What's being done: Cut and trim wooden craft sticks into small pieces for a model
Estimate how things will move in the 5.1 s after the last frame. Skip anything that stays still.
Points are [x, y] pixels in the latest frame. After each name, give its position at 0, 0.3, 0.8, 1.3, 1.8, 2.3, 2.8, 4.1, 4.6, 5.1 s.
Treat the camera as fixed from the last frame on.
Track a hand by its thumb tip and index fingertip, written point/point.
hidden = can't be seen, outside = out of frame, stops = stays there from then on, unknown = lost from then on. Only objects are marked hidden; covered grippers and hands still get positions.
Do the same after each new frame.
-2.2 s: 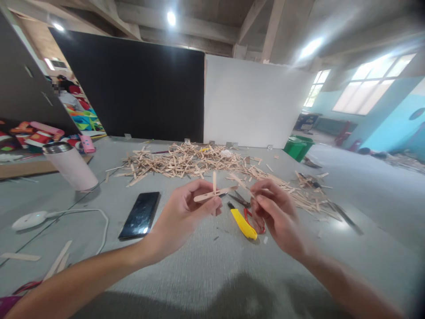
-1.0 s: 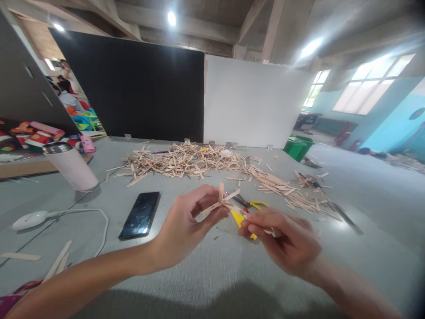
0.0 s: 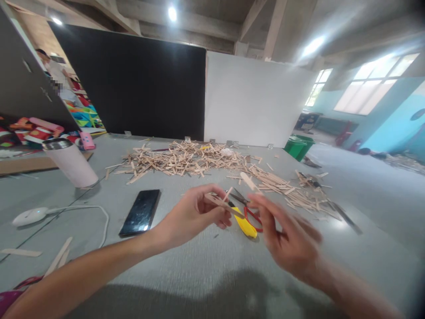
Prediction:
crossed wooden craft sticks: [224, 204] [224, 209] [226, 222] [218, 203] [212, 197] [204, 189] [213, 199] [216, 197] [213, 197] [218, 211]
pale wooden craft stick: [251, 185] [248, 192] [242, 203] [237, 213] [234, 196] [235, 192] [234, 203] [212, 224] [218, 213] [228, 195]
left hand: [233, 208]/[228, 205] [235, 215]/[229, 212] [242, 236]/[229, 227] [230, 200]/[220, 210] [225, 206]/[224, 197] [209, 185]/[209, 191] [225, 208]/[222, 196] [214, 195]/[222, 197] [218, 193]/[223, 186] [227, 214]/[231, 217]
right hand: [260, 214]/[250, 204] [232, 215]/[236, 213] [235, 233]/[241, 230] [244, 221]/[249, 219] [236, 196]/[238, 197] [254, 185]/[241, 190] [251, 199]/[240, 201] [221, 222]/[223, 228] [227, 211]/[227, 214] [240, 202]/[241, 213]

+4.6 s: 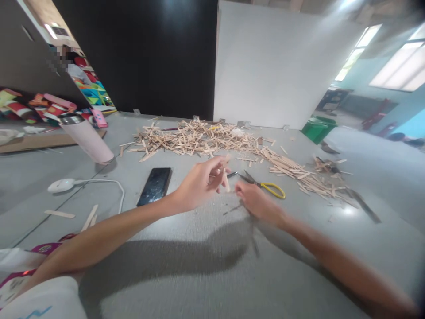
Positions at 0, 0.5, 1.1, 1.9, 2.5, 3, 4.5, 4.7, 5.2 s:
crossed wooden craft sticks: [224, 175] [229, 189] [233, 200] [234, 201] [230, 207] [239, 209] [245, 204] stops
pale wooden craft stick: [228, 192] [241, 173] [241, 180] [242, 187] [237, 193] [235, 195] [236, 202] stops
left hand: [230, 172]/[235, 165] [238, 193]/[243, 196] [240, 199]/[242, 209] [240, 203]/[242, 217] [239, 203]/[247, 202] [243, 205]/[229, 157] [251, 211]/[262, 191] [249, 212]/[265, 187] [251, 215]/[266, 197]
right hand: [236, 191]/[237, 193] [254, 181]/[254, 192] [254, 187]/[255, 201] [255, 193]/[257, 199] [248, 201]/[254, 214] [247, 201]/[249, 216] [248, 204]/[247, 218] [250, 203]/[250, 216] [247, 202]/[246, 215]

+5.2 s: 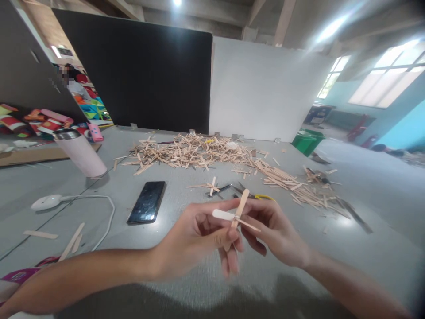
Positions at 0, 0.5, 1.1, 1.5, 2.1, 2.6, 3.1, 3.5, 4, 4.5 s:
crossed wooden craft sticks: [237, 218] [238, 215] [239, 222] [223, 195] [205, 162] hidden hidden hidden hidden hidden
pale wooden craft stick: [228, 216] [230, 215] [233, 220] [220, 192] hidden hidden hidden hidden hidden hidden
small wooden stick star: [212, 187] [212, 187] [212, 187] [212, 187] [212, 187] [212, 187] [212, 187] [214, 183] [209, 175] hidden
left hand: [242, 229]/[256, 210] [244, 228]/[250, 196] [244, 234]/[253, 207] [227, 200]/[228, 180] [219, 172]/[220, 154] [209, 154]/[230, 154] [197, 166]/[196, 160] [216, 189]/[215, 188] [208, 177]/[207, 176] [191, 189]/[191, 184]
right hand: [238, 216]/[238, 229] [240, 210]/[238, 225] [241, 212]/[241, 232] [276, 173]/[239, 175] [274, 178]/[240, 162] [261, 170]/[258, 161] [253, 189]/[246, 183] [252, 192]/[246, 188] [253, 192]/[247, 189] [247, 200]/[247, 201]

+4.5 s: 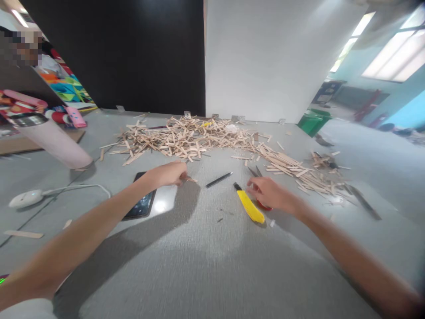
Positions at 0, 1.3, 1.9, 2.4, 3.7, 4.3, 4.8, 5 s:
flat wooden craft stick: [190, 179] [186, 169] [232, 215] [231, 220] [224, 221] [225, 222] [227, 220] [227, 228]
black pen: [219, 180] [219, 180] [225, 180] [263, 196] [251, 213] [251, 211] [257, 200] [260, 199]
left hand: [187, 178]/[187, 173] [189, 177]/[188, 171] [223, 217]/[227, 220] [233, 248]/[235, 235] [219, 249]/[230, 235] [221, 250]/[230, 236] [239, 264]/[237, 233] [244, 283]/[239, 244]
right hand: [248, 189]/[248, 190] [261, 190]/[243, 175] [237, 179]/[234, 183] [242, 195]/[243, 198] [228, 215]/[242, 225] [228, 215]/[243, 225] [232, 204]/[245, 217] [234, 200]/[248, 211]

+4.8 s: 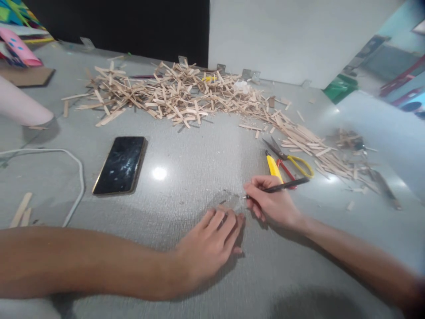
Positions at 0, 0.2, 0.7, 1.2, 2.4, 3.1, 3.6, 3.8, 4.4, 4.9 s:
flat wooden craft stick: [230, 204] [229, 211] [234, 217] [234, 213] stops
black pen: [279, 187] [287, 187] [275, 205] [270, 202] stops
left hand: [240, 248]/[240, 216] [245, 267]/[242, 227] [245, 235]/[234, 200] [244, 235]/[235, 199] [243, 230]/[237, 197] [244, 231]/[238, 195] [247, 233]/[235, 186] [245, 233]/[239, 191] [243, 233]/[237, 197] [240, 224]/[237, 196]
right hand: [238, 185]/[253, 201] [242, 181]/[259, 195] [238, 201]/[250, 213] stops

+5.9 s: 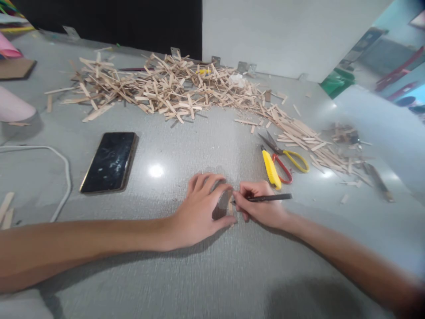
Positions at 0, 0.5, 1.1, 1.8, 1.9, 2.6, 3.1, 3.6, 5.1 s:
flat wooden craft stick: [230, 207] [231, 208] [230, 207] [229, 204] [229, 203] [228, 216] [236, 206] [234, 211] [230, 206]
black pen: [264, 198] [264, 198] [263, 197] [265, 197] [265, 197] [269, 194] [279, 192] [275, 193] [263, 194]
left hand: [236, 220]/[233, 192] [237, 220]/[234, 191] [236, 220]/[234, 190] [239, 223]/[233, 188] [240, 223]/[233, 188] [221, 199]/[230, 199] [217, 204]/[221, 208] [220, 206]/[228, 210] [239, 222]/[233, 188]
right hand: [229, 197]/[243, 208] [229, 195]/[244, 208] [231, 196]/[245, 210] [233, 193]/[245, 207] [233, 192]/[244, 206] [236, 187]/[245, 202] [245, 178]/[256, 195] [242, 181]/[253, 196] [231, 190]/[242, 203]

